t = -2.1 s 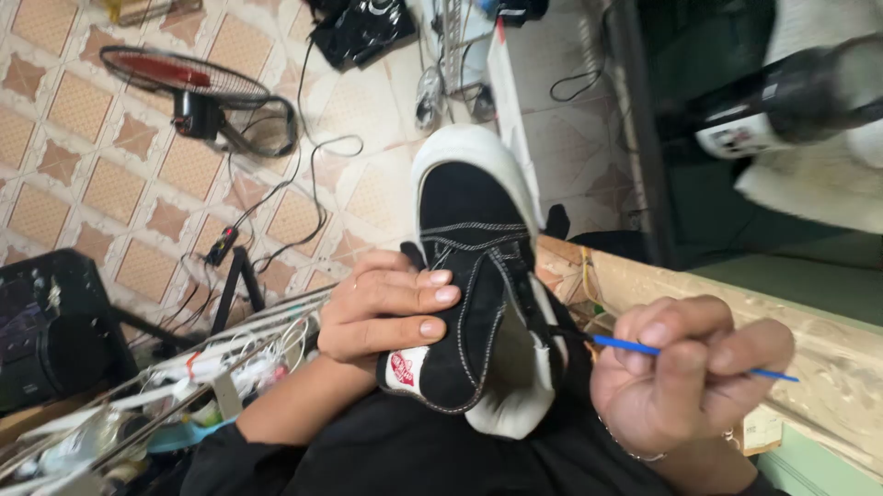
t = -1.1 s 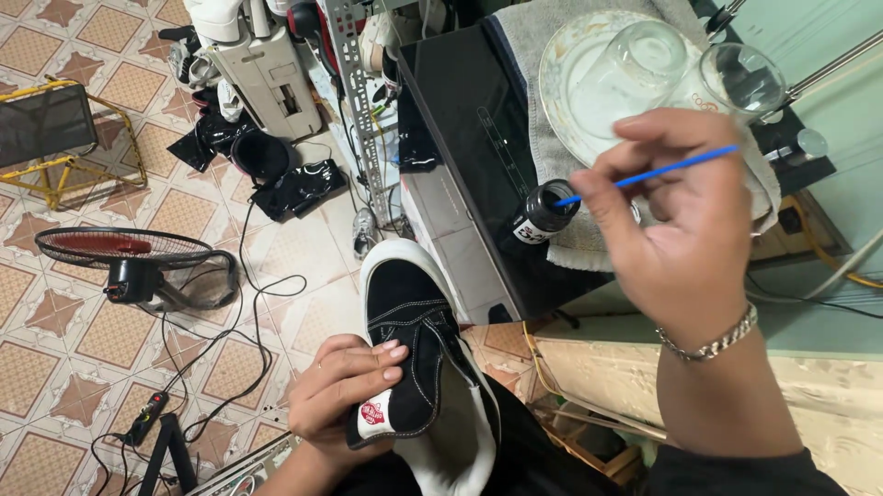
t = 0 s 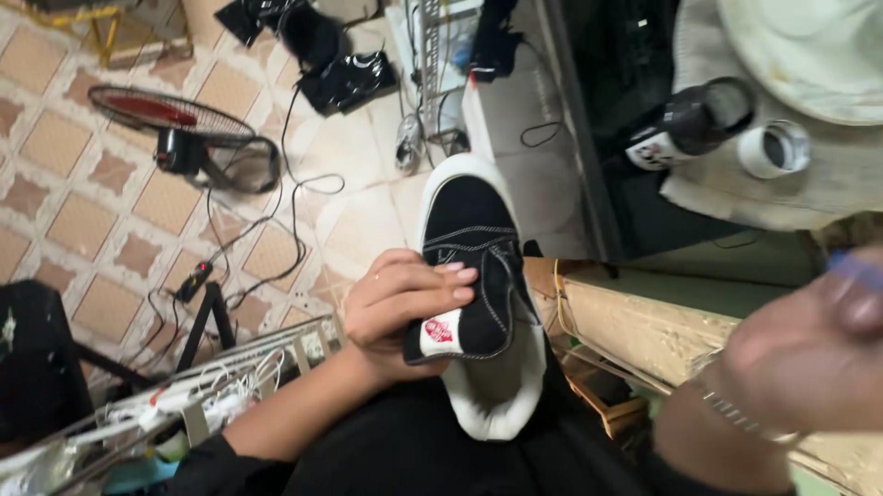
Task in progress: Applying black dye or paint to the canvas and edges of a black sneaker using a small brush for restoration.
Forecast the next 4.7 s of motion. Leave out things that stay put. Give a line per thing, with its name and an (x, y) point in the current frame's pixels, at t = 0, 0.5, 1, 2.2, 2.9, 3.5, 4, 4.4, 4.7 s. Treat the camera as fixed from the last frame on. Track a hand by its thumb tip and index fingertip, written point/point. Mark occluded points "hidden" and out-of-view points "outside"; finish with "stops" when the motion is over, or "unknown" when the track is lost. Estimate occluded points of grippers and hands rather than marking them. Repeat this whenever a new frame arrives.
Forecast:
small blue paintbrush: (855, 270) (648, 424) (631, 417) (634, 415) (627, 418) (638, 419) (641, 420) (595, 422) (601, 419)
left hand: (461, 318)/(460, 291) (466, 315)/(471, 288) (466, 316)/(472, 285) (482, 306)/(473, 279) (483, 309)/(474, 280) (485, 309)/(476, 281) (482, 307)/(476, 279) (486, 310)/(481, 280) (489, 309)/(484, 278)
right hand: outside/(847, 339) (693, 449)/(711, 435) (659, 429)/(690, 428) (655, 422)/(688, 420) (660, 435)/(680, 419) (663, 431)/(694, 420) (666, 431)/(688, 418) (616, 442)/(657, 436) (622, 439)/(661, 435)

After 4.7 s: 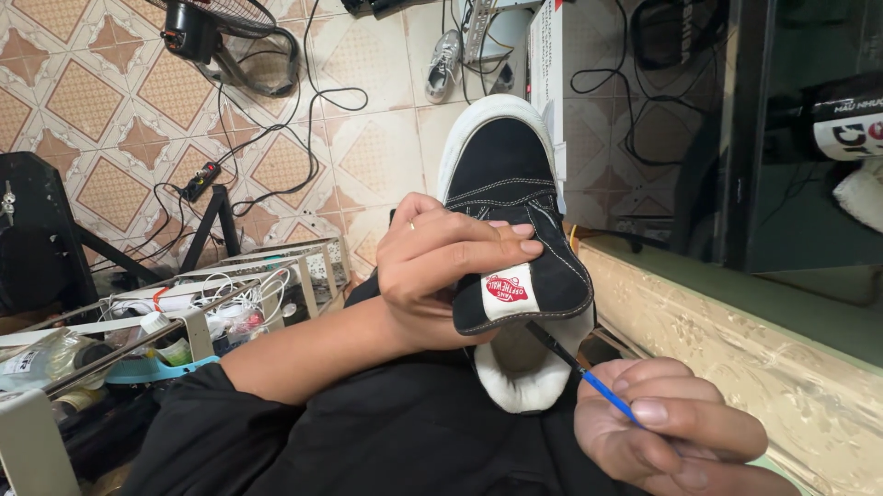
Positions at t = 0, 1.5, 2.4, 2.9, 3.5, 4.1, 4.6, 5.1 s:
black and white sneaker: (515, 249) (508, 247) (507, 248) (512, 253) (494, 252) (483, 311) (527, 349) (537, 356)
small blue paintbrush: (635, 417) (663, 425) (680, 422) (722, 420) outside outside outside outside
left hand: (525, 282)/(528, 248) (529, 277)/(525, 245) (523, 281)/(518, 249) (498, 287)/(504, 253) (463, 267)/(427, 213) (438, 241)/(463, 159) (512, 305)/(544, 229) (535, 305)/(558, 256)
right hand: (659, 445)/(702, 446) (689, 445)/(728, 429) (710, 449)/(751, 425) (745, 449)/(780, 431) outside outside outside outside

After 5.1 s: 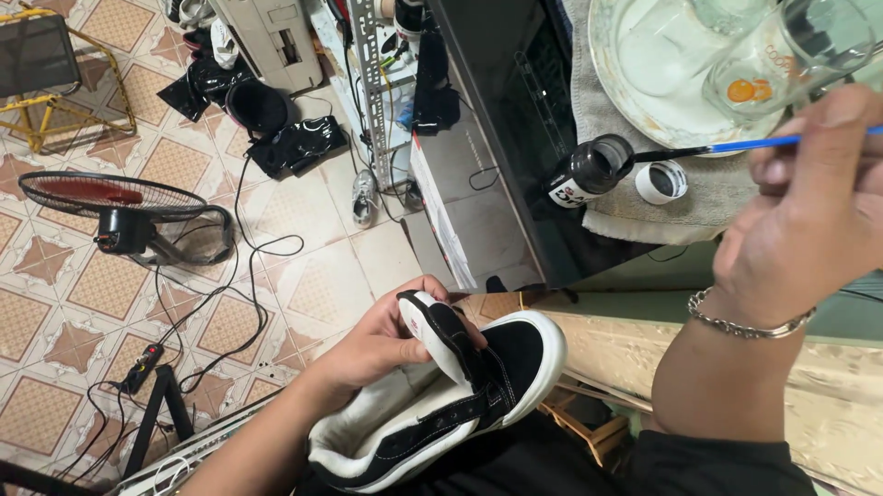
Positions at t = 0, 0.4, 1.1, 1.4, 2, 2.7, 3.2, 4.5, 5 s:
black and white sneaker: (441, 397) (439, 400) (462, 424) (461, 439) (461, 436) (464, 439) (464, 436) (461, 443) (462, 448)
small blue paintbrush: (780, 141) (766, 169) (664, 331) (608, 340) (604, 371) (598, 365) (591, 367) (584, 378) (587, 383)
left hand: (429, 352)/(447, 309) (425, 352)/(443, 307) (434, 371)/(473, 330) (440, 383)/(475, 344) (449, 399)/(485, 352) (451, 407)/(488, 356) (451, 407)/(486, 358) (447, 420)/(486, 368) (449, 427)/(487, 375)
right hand: (833, 127)/(802, 152) (829, 164)/(778, 203) (738, 299)/(686, 327) (665, 335)/(628, 321) (688, 359)/(681, 326) (664, 358)/(672, 319) (652, 353)/(668, 316) (644, 363)/(663, 326) (648, 369)/(665, 331)

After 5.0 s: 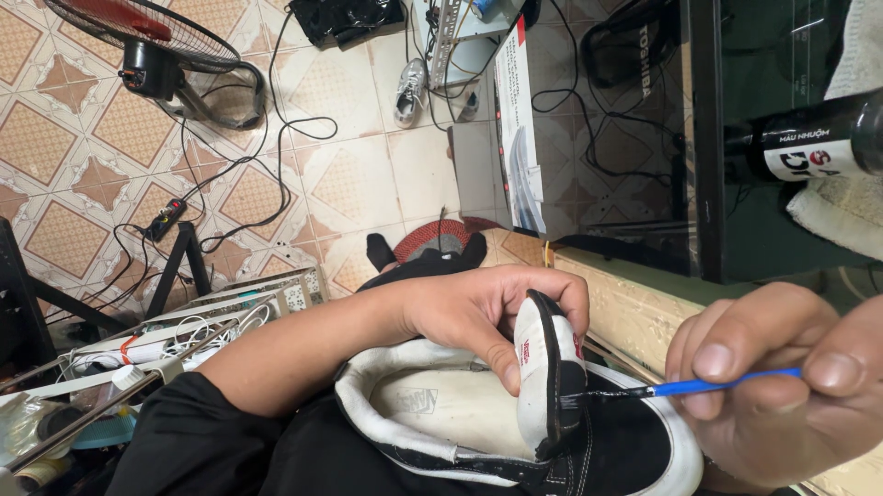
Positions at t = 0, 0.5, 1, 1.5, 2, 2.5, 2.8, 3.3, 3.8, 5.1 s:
black and white sneaker: (521, 416) (519, 418) (519, 418) (521, 419) (519, 420) (512, 409) (516, 401) (513, 396) (511, 396) (523, 399)
small blue paintbrush: (690, 386) (683, 380) (685, 377) (685, 372) (704, 365) outside outside outside outside (694, 357)
left hand: (513, 393)/(560, 344) (513, 398)/(559, 348) (513, 399)/(559, 351) (515, 401)/(562, 351) (511, 401)/(560, 350) (501, 388)/(543, 345) (503, 394)/(545, 341) (507, 385)/(541, 332) (502, 374)/(537, 323) (514, 362)/(554, 320)
right hand: (787, 394)/(826, 355) (774, 384)/(823, 352) (778, 383)/(822, 347) (779, 371)/(822, 336) (777, 366)/(811, 341) outside outside outside outside (757, 355)/(802, 334)

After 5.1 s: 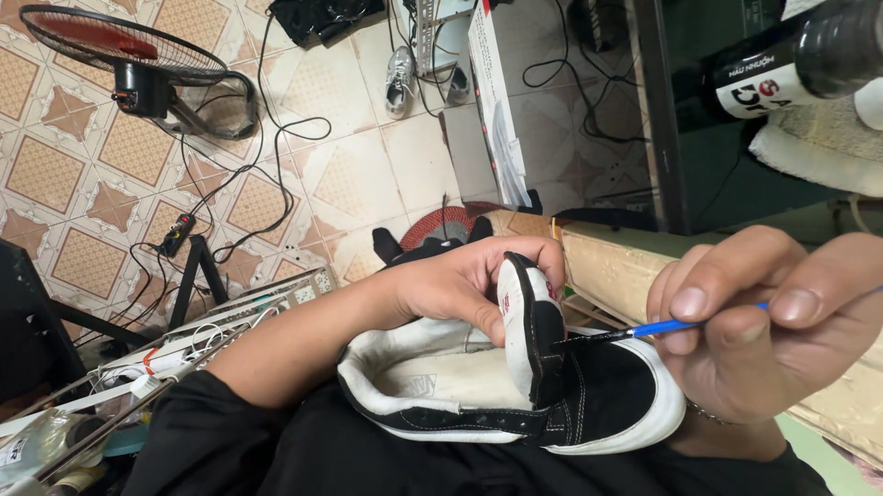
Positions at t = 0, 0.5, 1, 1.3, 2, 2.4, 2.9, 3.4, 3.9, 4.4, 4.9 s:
black and white sneaker: (513, 383) (508, 383) (505, 380) (506, 381) (505, 381) (505, 380) (504, 380) (507, 383) (499, 315) (450, 227) (462, 264)
small blue paintbrush: (683, 324) (663, 323) (657, 343) (653, 347) (650, 346) (653, 344) (649, 340) (690, 328) (859, 389) (811, 371) (715, 393)
left hand: (500, 346)/(543, 300) (496, 348)/(535, 303) (492, 348)/(531, 299) (493, 349)/(531, 301) (492, 351)/(532, 301) (494, 351)/(533, 300) (491, 350)/(533, 302) (494, 357)/(536, 305) (500, 353)/(508, 297) (484, 260)/(437, 228) (478, 321)/(474, 300)
right hand: (746, 315)/(796, 289) (728, 313)/(779, 286) (736, 335)/(777, 303) (729, 342)/(773, 308) (727, 337)/(770, 304) (731, 341)/(772, 307) (728, 334)/(763, 305) (788, 336)/(803, 306) outside/(875, 376) outside/(812, 364) (783, 418)/(758, 391)

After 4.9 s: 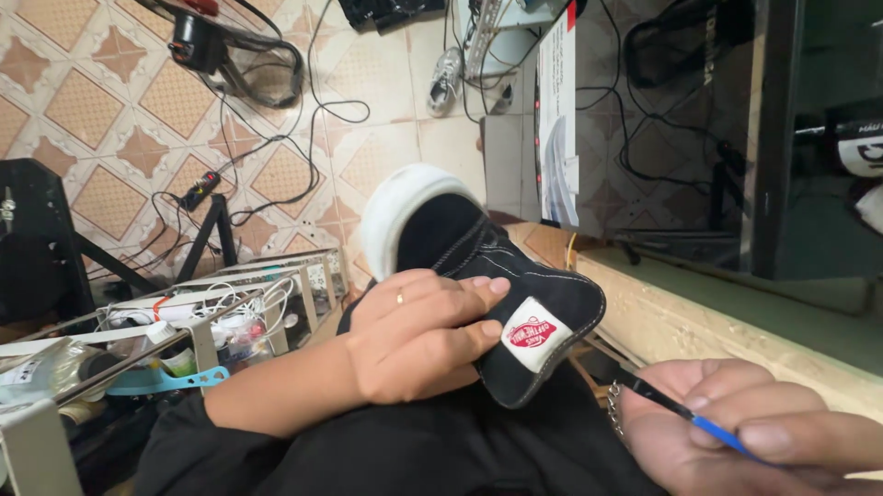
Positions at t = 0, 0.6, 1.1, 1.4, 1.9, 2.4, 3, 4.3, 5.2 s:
black and white sneaker: (476, 282) (456, 279) (455, 282) (454, 284) (455, 285) (458, 285) (461, 281) (466, 278) (467, 276)
small blue paintbrush: (717, 433) (697, 414) (694, 399) (694, 400) (704, 397) (702, 395) (667, 425) (650, 447) (648, 437)
right hand: (787, 465)/(761, 434) (760, 457)/(776, 408) (725, 445)/(793, 414) (734, 452)/(792, 413) (769, 439)/(807, 407) (727, 420)/(797, 407) (738, 475)/(763, 434) (671, 452)/(695, 426) (653, 432)/(700, 431)

